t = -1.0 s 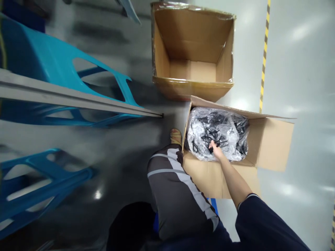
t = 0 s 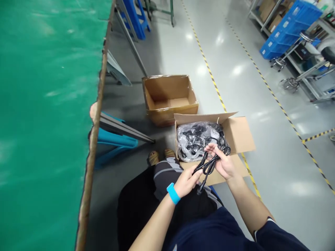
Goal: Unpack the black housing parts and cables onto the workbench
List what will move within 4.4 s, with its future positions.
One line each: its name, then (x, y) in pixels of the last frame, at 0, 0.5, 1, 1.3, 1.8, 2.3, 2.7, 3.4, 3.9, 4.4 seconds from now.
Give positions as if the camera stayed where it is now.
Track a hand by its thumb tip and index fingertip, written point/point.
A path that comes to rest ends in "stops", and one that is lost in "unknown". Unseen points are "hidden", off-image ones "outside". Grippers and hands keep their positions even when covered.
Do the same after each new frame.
bundle of black power cables: (210, 162) (202, 158) (179, 158) (179, 154) (172, 161) (172, 160) (174, 158) (188, 162) (181, 157) (181, 155)
left hand: (202, 170)/(204, 173) (195, 164)/(197, 169) (179, 152)/(182, 156) (185, 155)/(185, 155) (176, 157)/(174, 160) (177, 157)/(176, 159) (179, 156)/(178, 157) (193, 157)/(194, 162) (186, 158)/(186, 154) (185, 153)/(186, 152)
right hand: (214, 148)/(209, 145) (204, 162)/(203, 145) (208, 149)/(210, 144) (187, 159)/(185, 152) (194, 150)/(194, 149) (189, 158)/(190, 157) (200, 144)/(200, 145) (186, 148)/(186, 151) (201, 149)/(202, 147) (208, 133)/(210, 141)

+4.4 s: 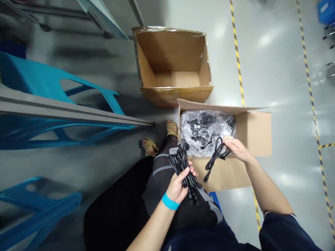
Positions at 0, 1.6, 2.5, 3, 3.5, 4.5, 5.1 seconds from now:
bundle of black power cables: (183, 169) (176, 176) (178, 170) (197, 171) (211, 208) (173, 178) (170, 173)
coiled black power cable: hidden hidden hidden (257, 226) (213, 149) hidden hidden
left hand: (189, 168)/(191, 163) (182, 179)/(183, 169) (180, 179)/(186, 165) (206, 191)/(208, 172) (212, 242)/(225, 219) (174, 182)/(180, 171) (167, 180)/(176, 168)
right hand: (225, 141)/(224, 150) (199, 161)/(191, 156) (215, 151)/(215, 154) (293, 157)/(285, 176) (259, 92)/(246, 90) (209, 148)/(203, 150) (185, 145)/(191, 137)

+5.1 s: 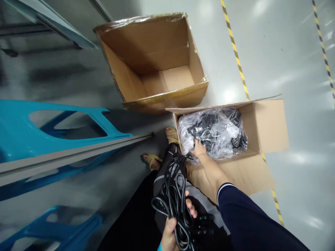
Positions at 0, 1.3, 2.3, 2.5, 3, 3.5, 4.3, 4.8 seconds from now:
bundle of black power cables: (175, 204) outside (172, 211) (172, 211) (179, 225) outside (189, 211) hidden
coiled black power cable: hidden hidden (204, 143) (214, 149) outside (219, 217) hidden hidden
left hand: (172, 218)/(182, 194) outside (160, 231)/(181, 198) (165, 225)/(181, 200) (173, 237)/(185, 203) outside (195, 212)/(190, 192) unknown

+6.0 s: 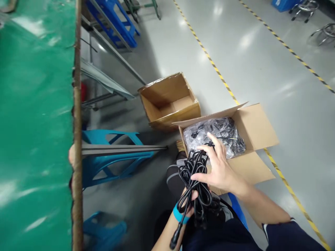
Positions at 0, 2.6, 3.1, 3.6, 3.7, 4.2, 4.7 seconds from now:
bundle of black power cables: (195, 183) (183, 172) (184, 184) outside hidden hidden hidden
coiled black power cable: hidden (219, 140) (255, 143) hidden hidden hidden hidden
left hand: (199, 193)/(204, 185) (187, 180)/(190, 177) (190, 192)/(192, 181) unknown
right hand: (191, 179)/(199, 153) (219, 139)/(218, 145) (269, 139)/(269, 156) unknown

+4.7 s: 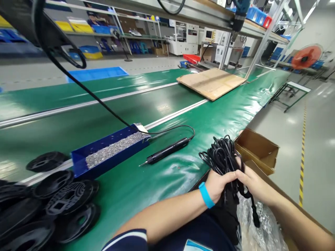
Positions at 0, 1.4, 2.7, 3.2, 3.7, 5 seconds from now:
bundle of black power cables: (224, 164) (176, 157) (155, 119) (166, 129) (172, 134) (186, 138)
left hand: (239, 171)/(236, 159) (201, 202)/(203, 174) (12, 152)/(124, 117) (107, 161)/(122, 135) (110, 134)/(120, 122) (155, 157)/(159, 154)
right hand: (232, 172)/(228, 152) (206, 150)/(189, 137) (172, 58)/(180, 72) (199, 119)/(166, 100) (201, 126)/(169, 103) (212, 133)/(183, 109)

